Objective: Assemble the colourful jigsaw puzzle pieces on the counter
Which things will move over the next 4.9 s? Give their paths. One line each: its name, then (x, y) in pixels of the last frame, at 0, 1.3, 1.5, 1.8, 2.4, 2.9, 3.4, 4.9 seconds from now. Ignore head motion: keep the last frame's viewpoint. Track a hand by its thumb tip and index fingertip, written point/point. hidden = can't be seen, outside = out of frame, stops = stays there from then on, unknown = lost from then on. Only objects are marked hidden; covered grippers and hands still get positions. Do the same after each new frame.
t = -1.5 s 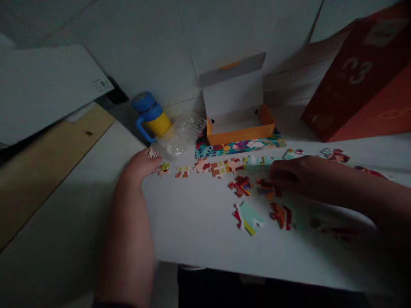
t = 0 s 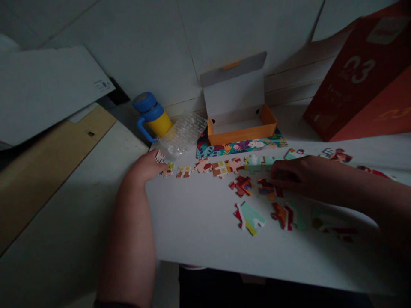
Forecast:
stack of jigsaw pieces: (160, 157) (156, 160) (155, 160) (151, 156) (213, 189) (191, 182) (186, 183) (169, 184)
left hand: (166, 167)/(163, 159) (163, 169)/(159, 162) (160, 170)/(158, 162) (158, 165)/(155, 158) (227, 199)/(222, 182) (201, 183)/(199, 175) (198, 187)/(195, 178) (181, 185)/(175, 176)

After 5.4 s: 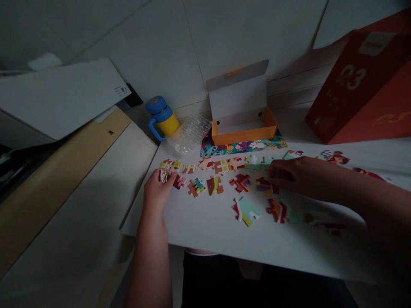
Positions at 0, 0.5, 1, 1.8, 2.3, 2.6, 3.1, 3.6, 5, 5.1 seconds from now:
stack of jigsaw pieces: (164, 175) (165, 177) (155, 174) (155, 176) (155, 176) (151, 176) (141, 178) (141, 194) (148, 207) (154, 200)
lime jigsaw piece with brown patch: hidden hidden hidden hidden hidden hidden (152, 181) (150, 192) (146, 197) (146, 197)
left hand: (175, 173)/(169, 174) (175, 176)/(168, 174) (162, 169)/(161, 170) (163, 178)/(157, 172) (162, 176)/(158, 174) (160, 175)/(154, 174) (154, 176)/(145, 176) (153, 190)/(144, 191) (152, 203)/(149, 202) (160, 195)/(157, 194)

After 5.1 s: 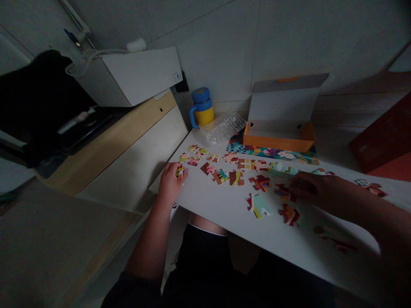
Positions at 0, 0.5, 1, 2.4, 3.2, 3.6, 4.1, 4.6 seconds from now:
stack of jigsaw pieces: (180, 172) (185, 167) (181, 185) (203, 197) hidden hidden hidden hidden
left hand: (185, 170)/(183, 168) (188, 165)/(186, 164) (188, 183)/(187, 182) (207, 194)/(207, 191) (226, 193)/(231, 182) (246, 221)/(237, 190) (209, 215)/(206, 197) (216, 217)/(211, 196)
right hand: (291, 189)/(294, 191) (292, 188)/(293, 190) (292, 188)/(294, 190) (291, 189)/(293, 191) (291, 189)/(294, 190) (291, 189)/(295, 190) (291, 189)/(296, 190) (297, 180)/(300, 184)

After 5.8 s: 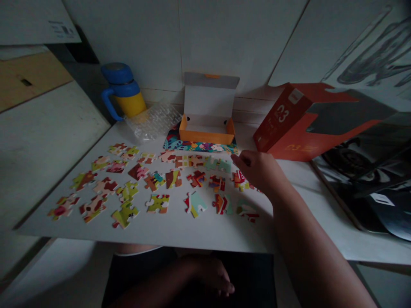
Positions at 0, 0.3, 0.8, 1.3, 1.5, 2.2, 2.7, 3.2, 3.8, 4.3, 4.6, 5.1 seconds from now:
mint jigsaw piece with red and lime edge: (195, 204) (195, 204) (197, 201) (196, 213) (199, 218) (195, 206) (196, 207) (192, 197) (192, 194) (192, 193) hidden hidden
jigsaw piece with red and orange roof peak: (222, 204) (222, 204) (219, 210) (217, 212) (217, 212) (218, 210) (212, 217) (196, 209) (192, 205) (192, 203) (198, 209) (199, 205)
mint jigsaw piece with red stripe and green bush: (248, 213) (248, 213) (248, 213) (248, 213) (248, 213) hidden hidden (210, 216) (205, 213) (209, 218) (211, 210) (214, 205)
left hand: (232, 296)/(223, 298) (226, 303)/(219, 303) (194, 213)/(200, 214) (190, 204)/(193, 204) (195, 209)/(194, 214) (201, 216)/(196, 200) (201, 217)/(198, 206) (188, 204)/(192, 190) (186, 198)/(188, 196) (187, 197)/(189, 196) (194, 204)/(195, 205) (198, 213)/(199, 209)
right hand: (233, 157)/(243, 170) (225, 198)/(232, 193) (230, 209)/(222, 205) (225, 205)/(218, 197) (224, 204)/(218, 197) (231, 215)/(218, 203) (219, 215)/(210, 210) (203, 207)/(198, 194) (212, 223)/(207, 211) (219, 228)/(213, 211) (219, 217)/(217, 205) (221, 202)/(219, 199)

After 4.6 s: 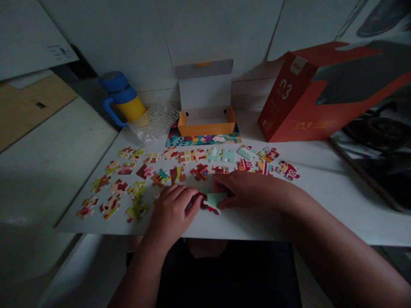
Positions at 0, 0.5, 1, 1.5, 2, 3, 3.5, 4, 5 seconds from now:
mint jigsaw piece with red and lime edge: hidden hidden hidden hidden hidden (190, 195) (197, 195) (199, 194) (201, 195)
jigsaw piece with red and orange roof peak: (203, 201) (204, 198) (205, 198) (202, 198) (214, 199) (206, 195) (213, 196) stops
mint jigsaw piece with red stripe and green bush: (216, 201) (219, 196) (217, 195) (216, 195) (234, 195) (221, 196) (226, 197) stops
left hand: (198, 197)/(199, 197) (203, 205)/(204, 201) (206, 207)/(206, 203) (207, 207)/(200, 197) (209, 214)/(207, 205) (193, 196)/(187, 207) (195, 195)/(189, 206) (200, 198)/(192, 202) (203, 205)/(207, 198)
right hand: (224, 207)/(221, 196) (225, 192)/(223, 189) (221, 190)/(221, 187) (222, 190)/(224, 186) (254, 202)/(261, 191) (212, 199)/(213, 185) (217, 200)/(219, 188) (216, 201)/(219, 188) (214, 204)/(215, 190)

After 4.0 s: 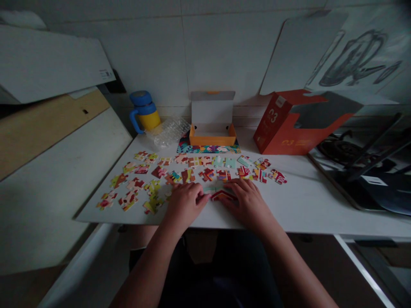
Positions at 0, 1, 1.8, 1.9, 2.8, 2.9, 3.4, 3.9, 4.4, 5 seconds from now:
mint sky jigsaw piece with white cloud: (219, 163) (219, 163) (219, 163) (219, 163) (230, 153) (232, 150) (251, 191) (238, 187) stops
left hand: (208, 196)/(201, 198) (211, 201)/(214, 195) (208, 199)/(215, 196) (210, 200)/(216, 197) (210, 202)/(214, 197) stops
right hand: (222, 198)/(224, 188) (220, 200)/(221, 189) (243, 181)/(243, 187) (236, 180)/(238, 184) (226, 153)/(228, 150) (226, 151)/(230, 149) (248, 180)/(247, 185) (247, 185)/(252, 190) (244, 186)/(251, 191) (245, 184)/(249, 188)

